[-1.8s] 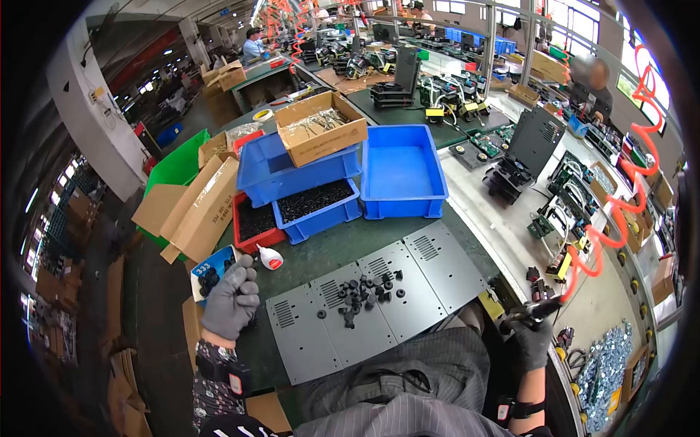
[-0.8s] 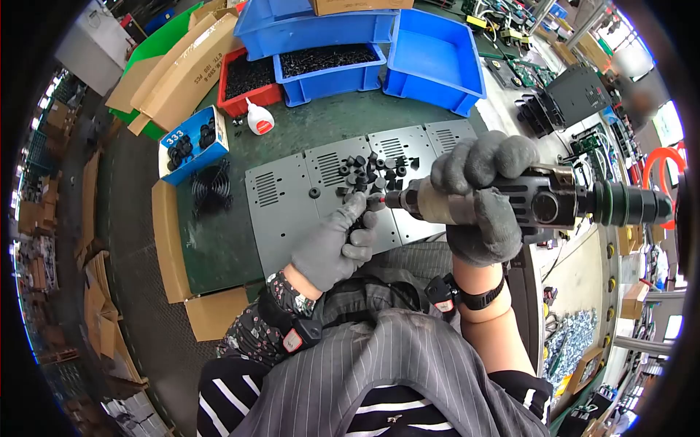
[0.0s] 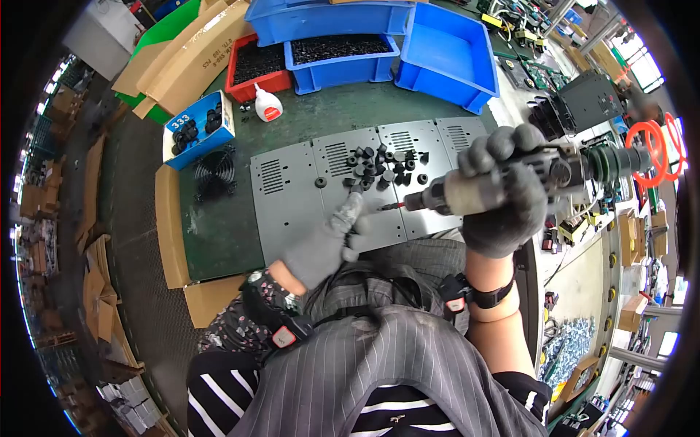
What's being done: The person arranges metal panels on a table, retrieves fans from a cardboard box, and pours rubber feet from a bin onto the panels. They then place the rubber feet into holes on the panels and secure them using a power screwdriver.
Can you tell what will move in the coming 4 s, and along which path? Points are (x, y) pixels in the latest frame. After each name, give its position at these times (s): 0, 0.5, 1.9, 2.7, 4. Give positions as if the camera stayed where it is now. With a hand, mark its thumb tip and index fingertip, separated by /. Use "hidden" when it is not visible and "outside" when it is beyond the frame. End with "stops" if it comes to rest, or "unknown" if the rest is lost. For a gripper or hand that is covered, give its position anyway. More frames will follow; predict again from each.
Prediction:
pneumatic power screwdriver: (520, 180) (580, 99) (313, 55) (428, 118) (486, 109)
handful of small black screws: (351, 233) hidden hidden (303, 206) hidden
black rubber foot: (320, 182) (320, 182) (315, 148) stops
left hand: (358, 206)/(366, 210) (315, 188)/(311, 167) (318, 152)/(311, 148) (306, 173)/(322, 170) (350, 137)/(343, 138)
right hand: (524, 172)/(520, 125) (612, 62)/(576, 18) (278, 90)/(284, 74) (403, 117)/(419, 74) (472, 93)/(478, 73)

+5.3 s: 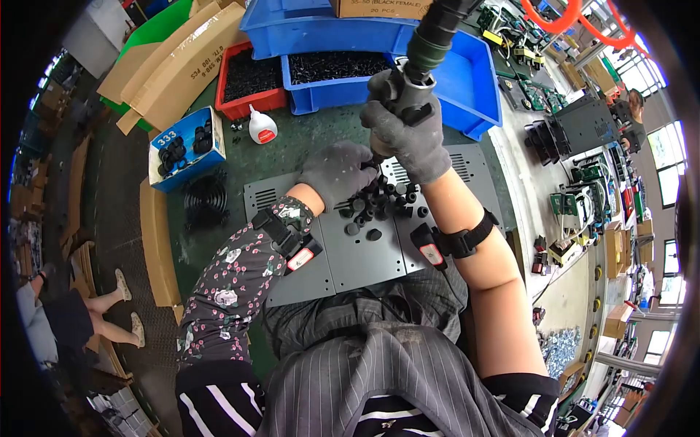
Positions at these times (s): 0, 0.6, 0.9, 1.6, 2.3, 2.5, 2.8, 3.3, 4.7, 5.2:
pneumatic power screwdriver: (410, 90) (515, 180) (503, 214) (505, 209) (466, 142) (420, 109) (340, 91) (285, 93) (431, 217) (442, 231)
handful of small black screws: hidden (307, 213) (312, 247) (330, 256) hidden hidden hidden hidden (302, 256) (306, 258)
left hand: (371, 172)/(365, 160) (328, 187)/(341, 171) (325, 217)/(333, 210) (348, 228)/(366, 225) (295, 189)/(298, 177) (294, 191)/(295, 178) (297, 189)/(295, 178) (298, 188)/(293, 181) (303, 220)/(322, 226) (304, 219)/(329, 232)
right hand: (370, 110)/(376, 88) (494, 179)/(502, 131) (497, 213)/(506, 156) (518, 214)/(517, 163) (451, 131)/(449, 97) (381, 104)/(384, 80) (300, 111)/(305, 84) (248, 139)/(255, 122) (424, 222)/(441, 159) (438, 237)/(452, 177)

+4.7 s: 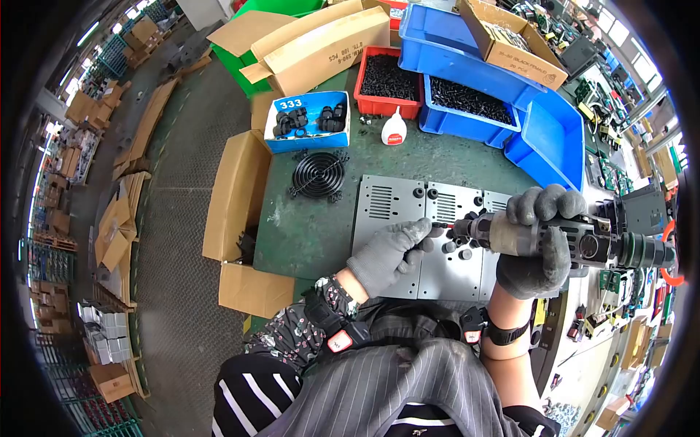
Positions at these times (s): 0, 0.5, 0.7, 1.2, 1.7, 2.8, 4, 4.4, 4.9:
pneumatic power screwdriver: (556, 240) (559, 251) (561, 253) (558, 244) (570, 236) (561, 218) (438, 107) (385, 103) (395, 101)
left hand: (424, 222)/(435, 233) (428, 221)/(442, 240) (433, 226)/(444, 243) (440, 237)/(446, 246) (440, 224)/(438, 225) (450, 237)/(454, 224) (367, 189)/(363, 180) stops
right hand: (555, 241)/(567, 204) (560, 253)/(571, 218) (560, 257)/(572, 222) (574, 237)/(576, 218) (592, 232)/(590, 207) (586, 212)/(582, 189) (402, 108)/(412, 92) (349, 126)/(354, 105) (354, 132)/(362, 108)

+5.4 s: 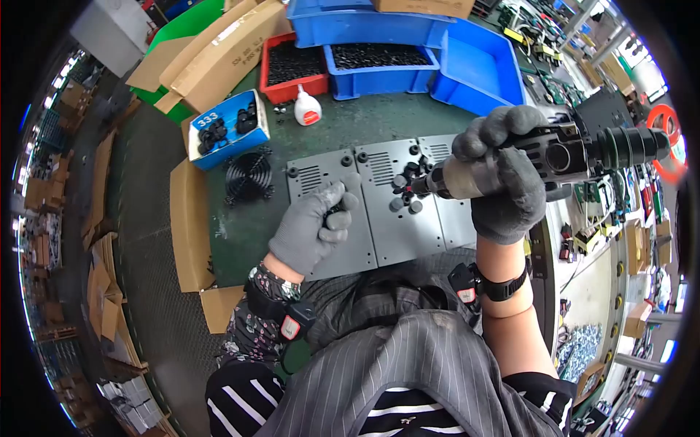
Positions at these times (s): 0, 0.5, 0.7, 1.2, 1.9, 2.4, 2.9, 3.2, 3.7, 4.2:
pneumatic power screwdriver: (527, 162) (580, 221) (581, 222) (575, 200) (570, 171) (553, 128) (478, 75) (468, 73) (577, 144) (586, 207)
handful of small black screws: (331, 214) (415, 226) (425, 228) hidden hidden hidden hidden hidden hidden (419, 222)
left hand: (335, 188)/(354, 181) (422, 188)/(430, 213) (436, 190)/(441, 217) (451, 192)/(441, 202) (426, 162)/(424, 155) (425, 150)/(421, 139) (429, 149)/(419, 144) (430, 150)/(417, 146) (406, 125)/(414, 120) (432, 191)/(440, 209)
right hand: (512, 159)/(516, 119) (589, 222)/(594, 178) (587, 225)/(589, 189) (589, 197)/(588, 171) (572, 167)/(572, 143) (537, 115)/(538, 102) (447, 81)/(451, 69) (438, 81)/(442, 72) (557, 134)/(562, 113) (592, 208)/(594, 170)

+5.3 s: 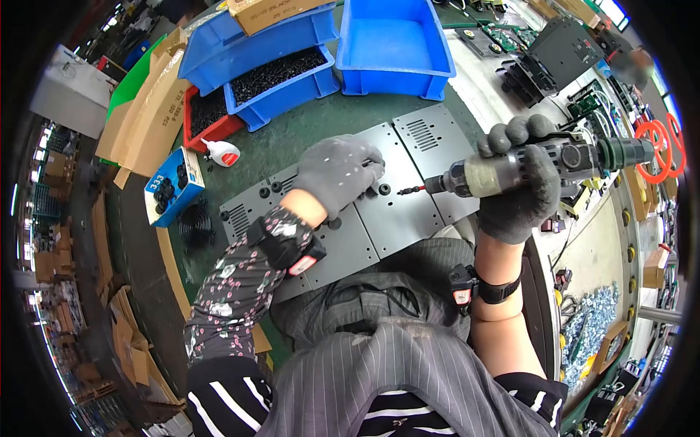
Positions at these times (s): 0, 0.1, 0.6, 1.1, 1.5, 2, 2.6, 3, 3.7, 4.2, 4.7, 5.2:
pneumatic power screwdriver: (530, 167) (531, 164) (518, 101) (438, 45) (401, 43) (508, 82) (507, 196) (502, 231) (535, 189) (538, 105) (451, 41) (415, 37)
black rubber foot: hidden hidden (369, 146) (390, 128) (387, 130) stops
black rubber foot: hidden hidden hidden hidden hidden hidden hidden hidden hidden (388, 128) (405, 120) (403, 122)
left hand: (377, 170)/(371, 162) (382, 158)/(376, 155) (370, 152)/(373, 139) (389, 133)/(385, 125) (388, 134)/(375, 129) (368, 105)/(359, 94) (339, 203)/(362, 220) (351, 210)/(377, 235) (365, 166)/(368, 157) (386, 133)/(385, 126) (408, 127)/(400, 120) (407, 128)/(394, 121)
right hand: (538, 158)/(540, 121) (533, 155)/(531, 119) (497, 89)/(497, 71) (401, 54)/(407, 36) (368, 61)/(374, 53) (467, 76)/(473, 51) (519, 196)/(520, 130) (503, 260)/(523, 191) (538, 185)/(540, 145) (519, 88)/(523, 73) (415, 51)/(420, 38) (387, 58)/(392, 43)

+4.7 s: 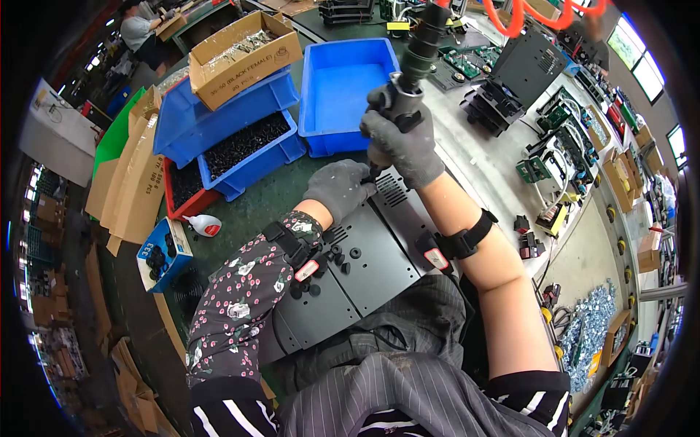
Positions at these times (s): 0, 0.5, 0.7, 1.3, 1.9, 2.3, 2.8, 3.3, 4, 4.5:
pneumatic power screwdriver: (402, 101) (367, 101) (422, 96) (498, 219) (516, 307) (517, 305) (513, 298) (504, 300) (522, 250) (511, 116)
handful of small black screws: hidden hidden hidden (301, 269) (347, 305) (357, 303) (359, 299) (372, 295) hidden hidden
left hand: (373, 187)/(366, 178) (373, 187)/(361, 180) (371, 190)/(365, 180) (307, 245)/(325, 241) (358, 276)/(376, 268) (364, 270)/(384, 265) (368, 266)/(385, 263) (375, 265)/(392, 269) (325, 221)/(321, 212) (398, 167)/(396, 158)
right hand: (367, 119)/(372, 101) (341, 130)/(345, 111) (374, 116)/(380, 96) (468, 224)/(472, 184) (506, 317)/(525, 268) (529, 312)/(542, 259) (518, 304)/(532, 255) (510, 312)/(522, 265) (522, 250)/(529, 214) (485, 108)/(493, 97)

